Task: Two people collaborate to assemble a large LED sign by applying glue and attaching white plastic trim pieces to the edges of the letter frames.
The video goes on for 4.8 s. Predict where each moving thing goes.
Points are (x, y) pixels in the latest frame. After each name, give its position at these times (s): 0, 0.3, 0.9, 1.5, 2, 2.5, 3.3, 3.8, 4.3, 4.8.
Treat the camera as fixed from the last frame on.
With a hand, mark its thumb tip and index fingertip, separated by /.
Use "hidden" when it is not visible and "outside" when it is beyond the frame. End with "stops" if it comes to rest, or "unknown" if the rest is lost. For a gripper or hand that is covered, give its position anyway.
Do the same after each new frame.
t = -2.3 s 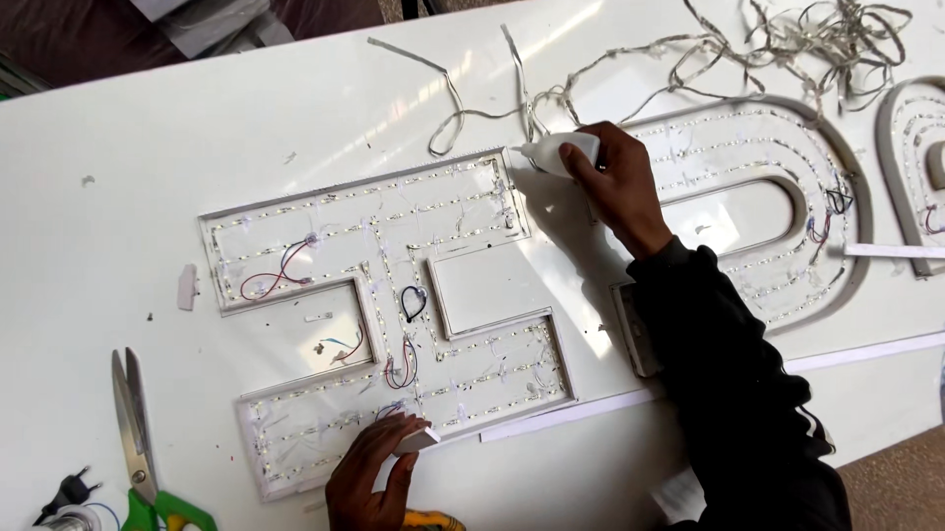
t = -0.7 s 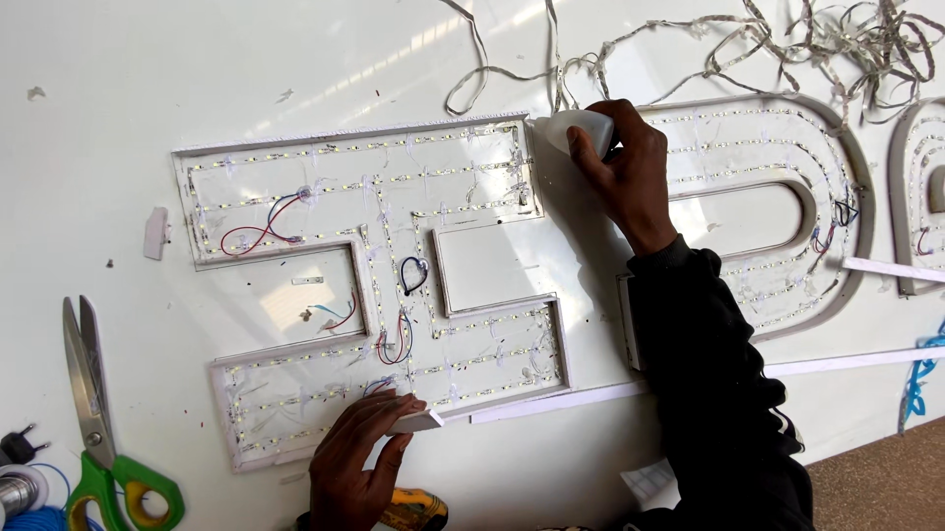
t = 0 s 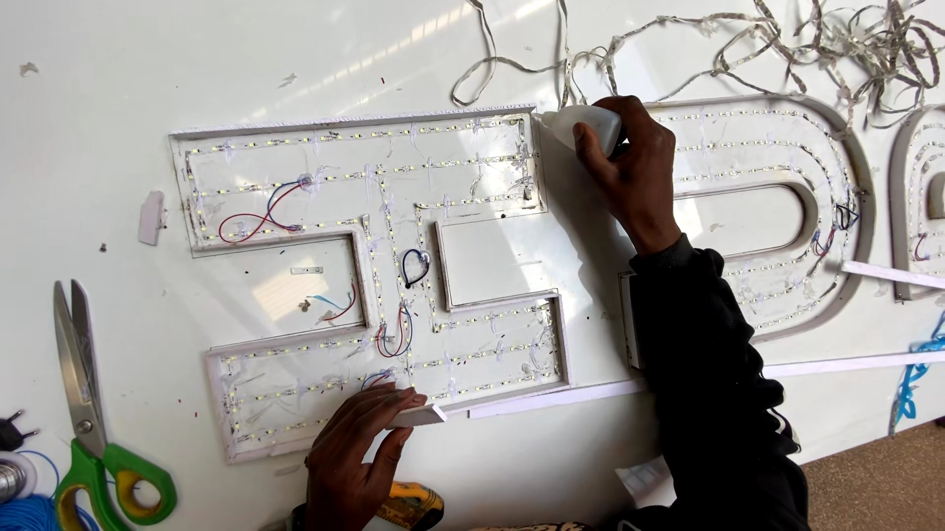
small translucent glue bottle: (582, 128) (581, 129) (578, 139) (577, 156) (577, 172) (579, 185) (581, 205) (582, 220) (581, 226) (582, 206)
right hand: (581, 130)/(595, 118) (578, 131)/(593, 118) (574, 143)/(584, 122) (575, 161)/(587, 140) (576, 176)/(588, 154) (577, 188)/(589, 171) (580, 210)/(593, 191) (581, 225)/(593, 206) (582, 231)/(594, 211) (581, 210)/(596, 192)

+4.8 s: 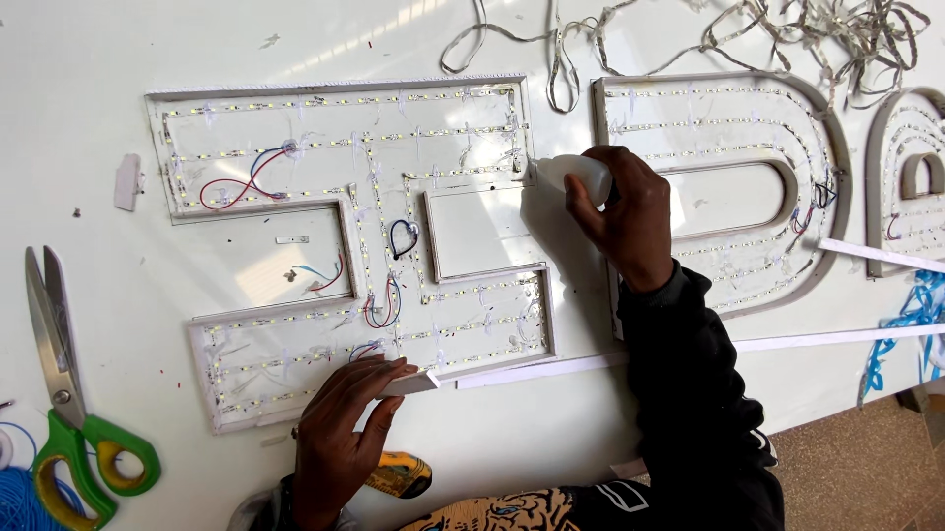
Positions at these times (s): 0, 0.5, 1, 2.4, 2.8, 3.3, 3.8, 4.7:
small translucent glue bottle: (573, 176) (574, 145) (571, 130) (629, 219) (522, 439) (510, 435) stops
short white plastic trim piece: (411, 383) (409, 384) (409, 384) (408, 389) (412, 404) (483, 423) (521, 356) (538, 122)
left hand: (395, 393)/(404, 366) (394, 394)/(402, 366) (392, 394)/(401, 367) (391, 401)/(403, 375) (390, 412)/(407, 383) (453, 412)/(482, 403) (504, 354)/(536, 331) (493, 59)/(506, 61)
right hand: (572, 180)/(588, 162) (570, 147)/(584, 129) (566, 131)/(581, 114) (615, 241)/(637, 215) (527, 466)/(535, 435) (582, 448)/(582, 423) (542, 373)/(540, 358) (543, 146)/(549, 157)

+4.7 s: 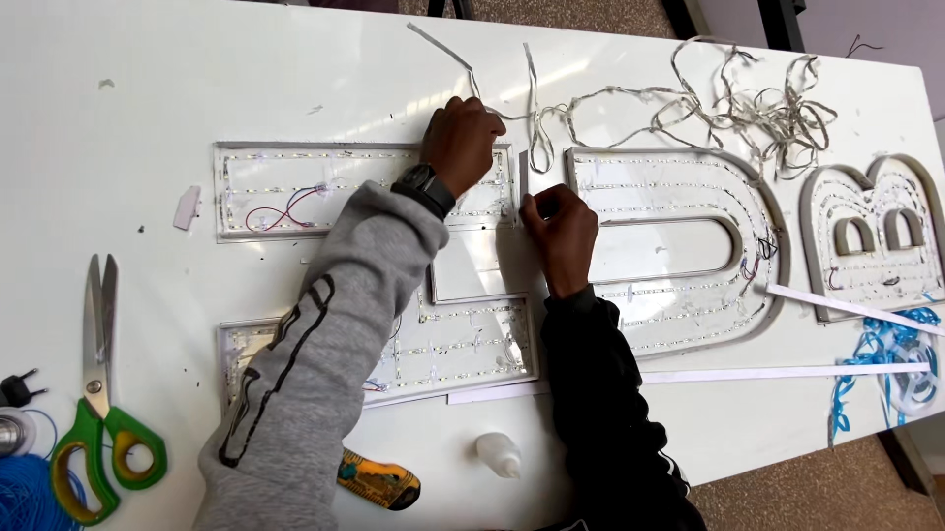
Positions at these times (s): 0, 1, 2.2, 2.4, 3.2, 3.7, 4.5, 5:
left hand: (489, 135)/(499, 137) (483, 135)/(514, 143) (508, 137)/(511, 147) (517, 149)/(511, 144) (508, 139)/(503, 126) (502, 135)/(504, 124) (498, 126)/(507, 123) (503, 123)/(507, 120)
right hand: (529, 200)/(533, 209) (522, 193)/(529, 200) (521, 193)/(527, 200) (520, 193)/(525, 199) (517, 214)/(523, 215) (516, 211)/(522, 220) (513, 211)/(520, 223) (509, 211)/(515, 195)

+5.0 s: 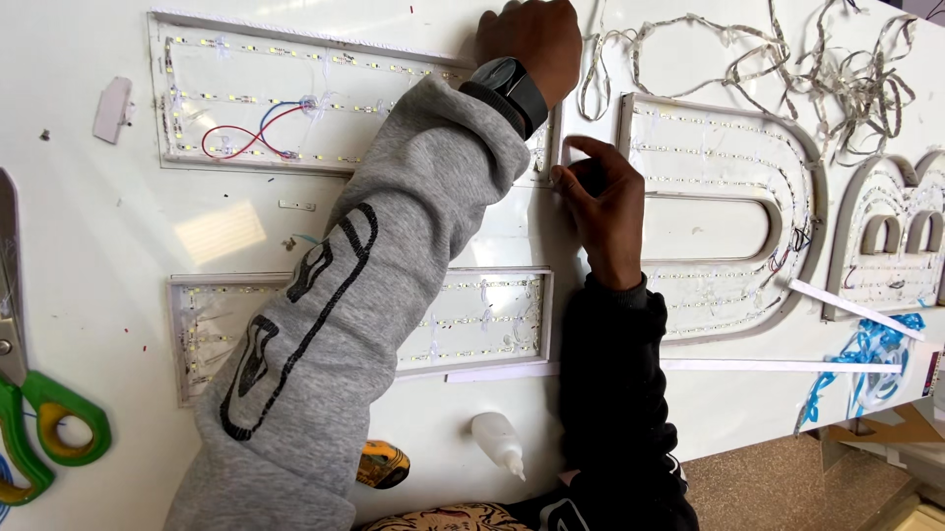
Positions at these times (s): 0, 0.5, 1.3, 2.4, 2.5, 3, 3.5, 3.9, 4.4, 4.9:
left hand: (556, 43)/(561, 39) (546, 48)/(556, 46) (540, 74)/(556, 87) (554, 67)/(553, 78) (557, 69)/(555, 83) (590, 84)/(581, 99) (600, 74)/(593, 89) (504, 107)/(500, 120) unknown
right hand: (553, 169)/(562, 148) (554, 169)/(560, 142) (560, 167)/(561, 143) (557, 168)/(563, 144) (556, 167)/(562, 144) (558, 163)/(564, 138) (559, 161)/(565, 140) (565, 149)/(564, 150) stops

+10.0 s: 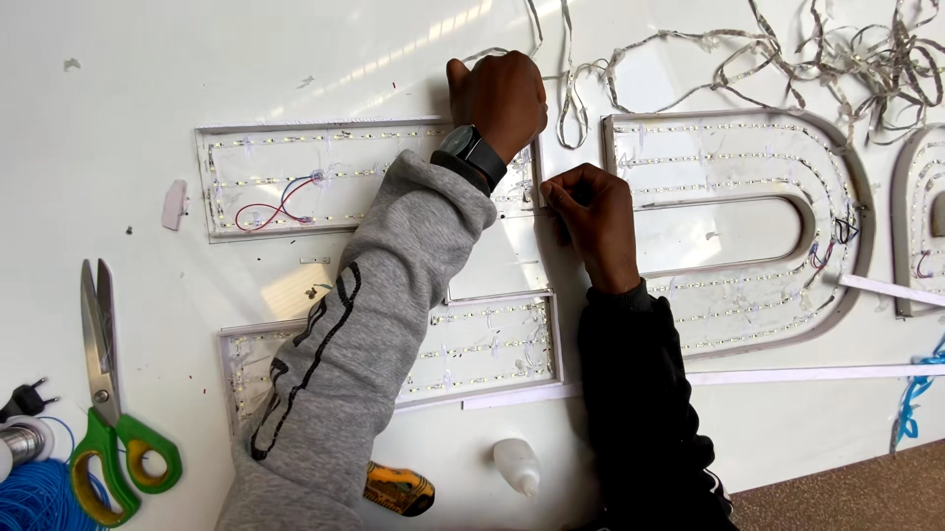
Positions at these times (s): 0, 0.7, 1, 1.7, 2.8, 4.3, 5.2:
left hand: (522, 109)/(541, 117) (520, 95)/(539, 78) (503, 124)/(534, 112) (528, 179)/(542, 167) (514, 204)/(543, 182) (345, 530)/(357, 513) (273, 489)/(295, 464)
right hand: (544, 185)/(550, 200) (544, 185)/(551, 198) (544, 187)/(551, 199) (559, 181)/(559, 190) outside/(571, 461) (559, 459)/(551, 438) (550, 467)/(543, 452)

